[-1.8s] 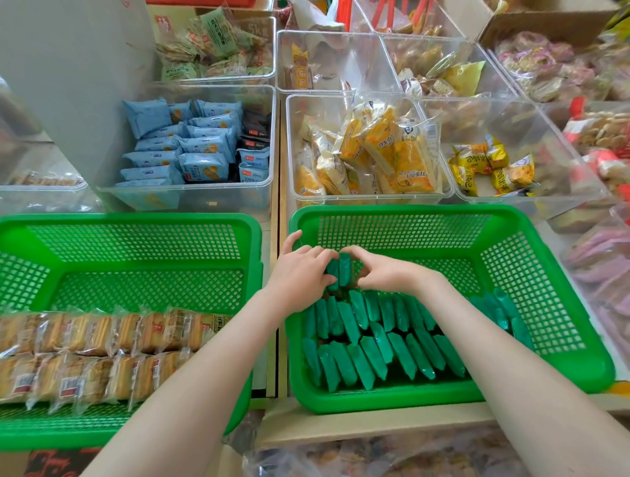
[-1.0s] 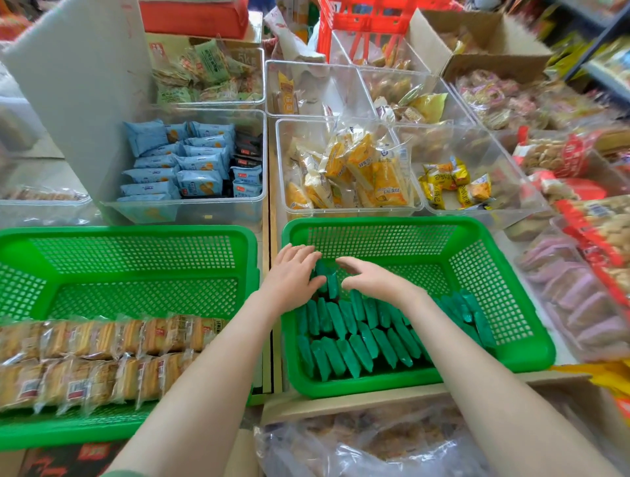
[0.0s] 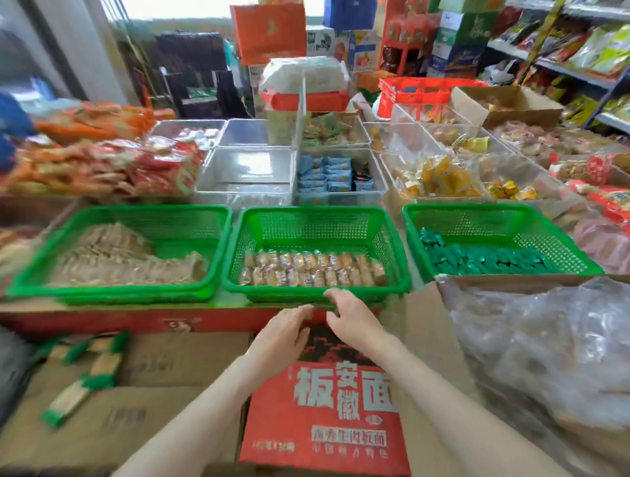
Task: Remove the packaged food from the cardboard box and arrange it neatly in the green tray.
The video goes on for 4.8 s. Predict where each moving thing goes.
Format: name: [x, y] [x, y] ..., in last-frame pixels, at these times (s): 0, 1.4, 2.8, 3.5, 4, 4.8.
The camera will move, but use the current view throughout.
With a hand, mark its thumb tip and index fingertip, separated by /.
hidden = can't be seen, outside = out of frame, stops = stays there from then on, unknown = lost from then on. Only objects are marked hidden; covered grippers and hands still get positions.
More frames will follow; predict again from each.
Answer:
second bunch of green cracker packets: [96, 368] [37, 371] [84, 368] [348, 388] [582, 302] [471, 217]
left hand: [305, 325]/[310, 301] [49, 347]/[23, 350] [45, 419]/[59, 392] [343, 403]/[352, 370] [570, 327]/[564, 289] [461, 220]/[456, 225]
right hand: [330, 311]/[326, 290] [80, 364]/[99, 339] [94, 383]/[105, 372] [352, 393]/[356, 358] [568, 321]/[563, 279] [470, 235]/[464, 215]

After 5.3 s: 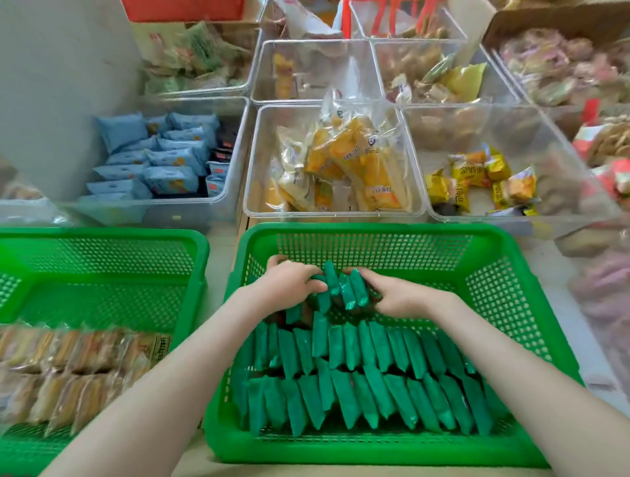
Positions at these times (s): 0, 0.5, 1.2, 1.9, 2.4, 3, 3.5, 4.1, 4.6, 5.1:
second bunch of green cracker packets: [340, 288] [330, 300] [326, 302] [312, 315] stops
left hand: [326, 279]/[319, 270] [316, 283]/[314, 281] [316, 297]/[317, 268] [293, 313]/[290, 289] outside/[169, 464] outside outside outside outside outside
right hand: [368, 306]/[343, 267] [355, 327]/[332, 287] [329, 296]/[328, 283] [345, 322]/[355, 278] outside outside outside outside outside outside

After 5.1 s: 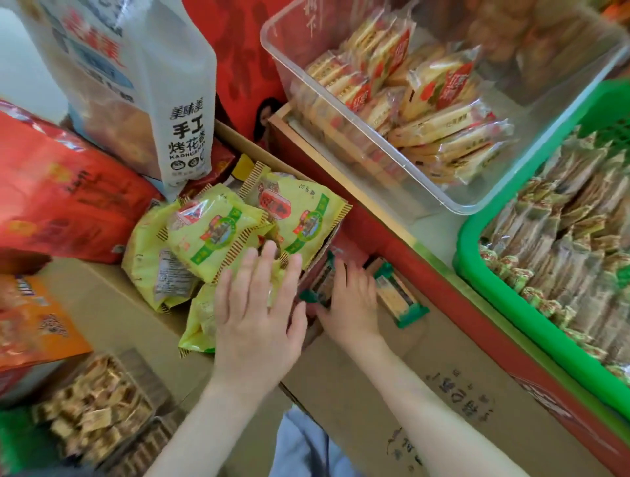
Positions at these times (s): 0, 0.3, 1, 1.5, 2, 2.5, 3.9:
pair of green cracker packets: [359, 285] [363, 286] [377, 297] [390, 321] [473, 420] hidden outside
cardboard box of yellow snack bags: [228, 251] [230, 244] [219, 241] [199, 254] [202, 362] hidden hidden
left hand: [294, 296]/[285, 255] [265, 285]/[225, 234] [263, 280]/[226, 236] [259, 283]/[225, 236] [454, 476]/[506, 439] unknown
right hand: [311, 297]/[338, 256] [297, 297]/[330, 249] [350, 321]/[354, 285] [372, 334]/[411, 282] [455, 442]/[496, 393] unknown

